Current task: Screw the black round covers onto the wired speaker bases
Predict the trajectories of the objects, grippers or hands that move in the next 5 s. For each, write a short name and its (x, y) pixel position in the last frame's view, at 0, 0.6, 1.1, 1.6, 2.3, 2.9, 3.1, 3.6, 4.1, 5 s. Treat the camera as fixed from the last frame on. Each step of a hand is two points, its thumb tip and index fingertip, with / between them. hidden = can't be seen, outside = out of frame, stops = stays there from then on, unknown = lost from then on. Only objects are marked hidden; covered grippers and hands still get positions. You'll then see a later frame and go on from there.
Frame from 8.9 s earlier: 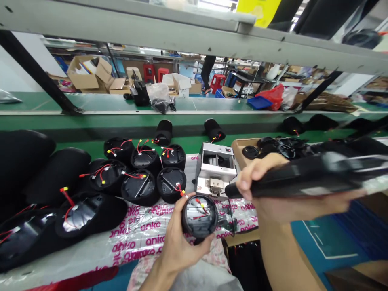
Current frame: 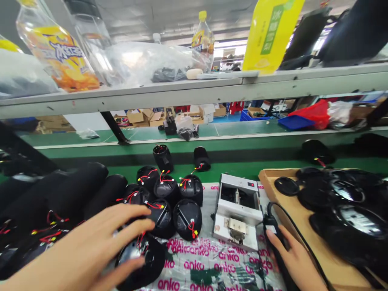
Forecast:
black electric screwdriver: (280, 252) (274, 239) (276, 256) stops
black wired speaker base: (202, 158) (200, 158) (201, 142) outside (211, 268) (215, 266) (216, 268) (210, 269) (211, 263) (210, 264)
black round cover with strap: (287, 186) (287, 186) (287, 186) (286, 186) outside (256, 285) (259, 282) (252, 266) (263, 272) (239, 272)
left hand: (133, 247)/(151, 223) (195, 163)/(210, 164) (199, 159)/(185, 130) outside/(217, 269) (206, 283)/(209, 268) (225, 279)/(231, 288) (227, 268)/(233, 282) (222, 269)/(232, 278) (221, 264)/(232, 271) (208, 270)/(219, 287)
right hand: (264, 229)/(265, 227) (262, 227)/(260, 221) (287, 220)/(279, 216) (280, 184)/(285, 178) (271, 260)/(251, 259) (266, 255)/(246, 252) (269, 252)/(248, 249) (265, 240)/(244, 238) (284, 253)/(257, 240) (255, 259)/(233, 240)

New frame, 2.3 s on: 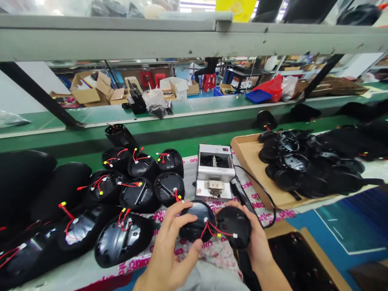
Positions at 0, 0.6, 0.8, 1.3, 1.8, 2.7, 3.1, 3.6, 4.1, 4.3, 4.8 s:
black round cover with strap: (233, 227) (232, 222) (234, 219) (228, 210) (237, 210) (219, 216) (223, 216) (223, 215) (224, 213) (223, 214) (209, 226)
left hand: (193, 234)/(195, 222) (209, 225)/(213, 229) (209, 216)/(215, 224) (205, 219)/(214, 222) (205, 215)/(214, 217) (193, 224)/(204, 232) (199, 216)/(207, 215) (202, 214)/(209, 216) (200, 217)/(208, 217) (204, 216)/(211, 218) (199, 223)/(203, 222)
right hand: (242, 202)/(227, 206) (239, 198)/(224, 202) (241, 196)/(225, 199) (238, 187)/(222, 191) (253, 190)/(232, 189) (232, 201)/(213, 195) (241, 196)/(218, 193) (239, 205)/(219, 194) (242, 203)/(220, 193) (239, 205)/(218, 196) (205, 248)/(204, 204)

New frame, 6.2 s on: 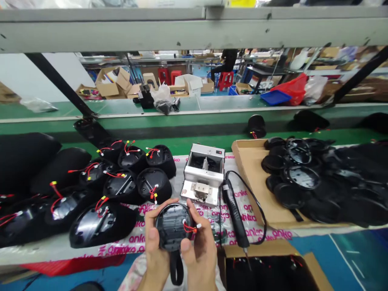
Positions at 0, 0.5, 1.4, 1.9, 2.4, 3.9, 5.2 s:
black electric screwdriver: (235, 214) (235, 214) (235, 214) (234, 217) (263, 218) hidden hidden
black wired speaker base: (174, 230) (181, 229) (179, 227) (178, 228) (172, 232) (166, 232) (164, 233)
black round cover with strap: (174, 226) (182, 227) (181, 225) (179, 227) (172, 232) (167, 232) (165, 232)
left hand: (154, 226)/(166, 212) (165, 254)/(173, 208) (171, 203)/(192, 208) (182, 201)/(201, 215) (176, 205)/(193, 223) (170, 200)/(187, 218) (163, 200)/(189, 209)
right hand: (183, 240)/(190, 212) (191, 230)/(196, 208) (195, 235)/(198, 219) (228, 209)/(230, 203) (272, 211)/(274, 186) unknown

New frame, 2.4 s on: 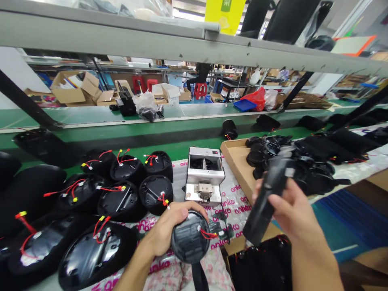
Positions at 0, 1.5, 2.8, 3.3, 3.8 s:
black electric screwdriver: (267, 200) hidden hidden hidden (249, 175)
black wired speaker base: (190, 238) (182, 240) (182, 241) (184, 241) (181, 239)
black round cover with strap: (190, 237) (183, 239) (183, 240) (185, 240) (182, 238)
left hand: (190, 208)/(207, 223) (180, 205)/(199, 220) (176, 206)/(199, 211) (178, 208)/(197, 212) (182, 209)/(201, 222)

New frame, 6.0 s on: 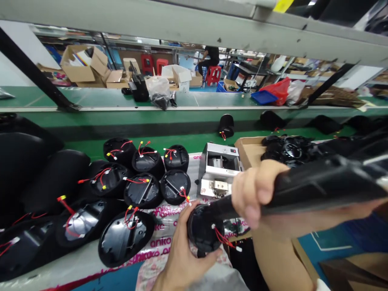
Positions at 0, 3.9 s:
left hand: (216, 247)/(194, 205) (224, 251)/(194, 206)

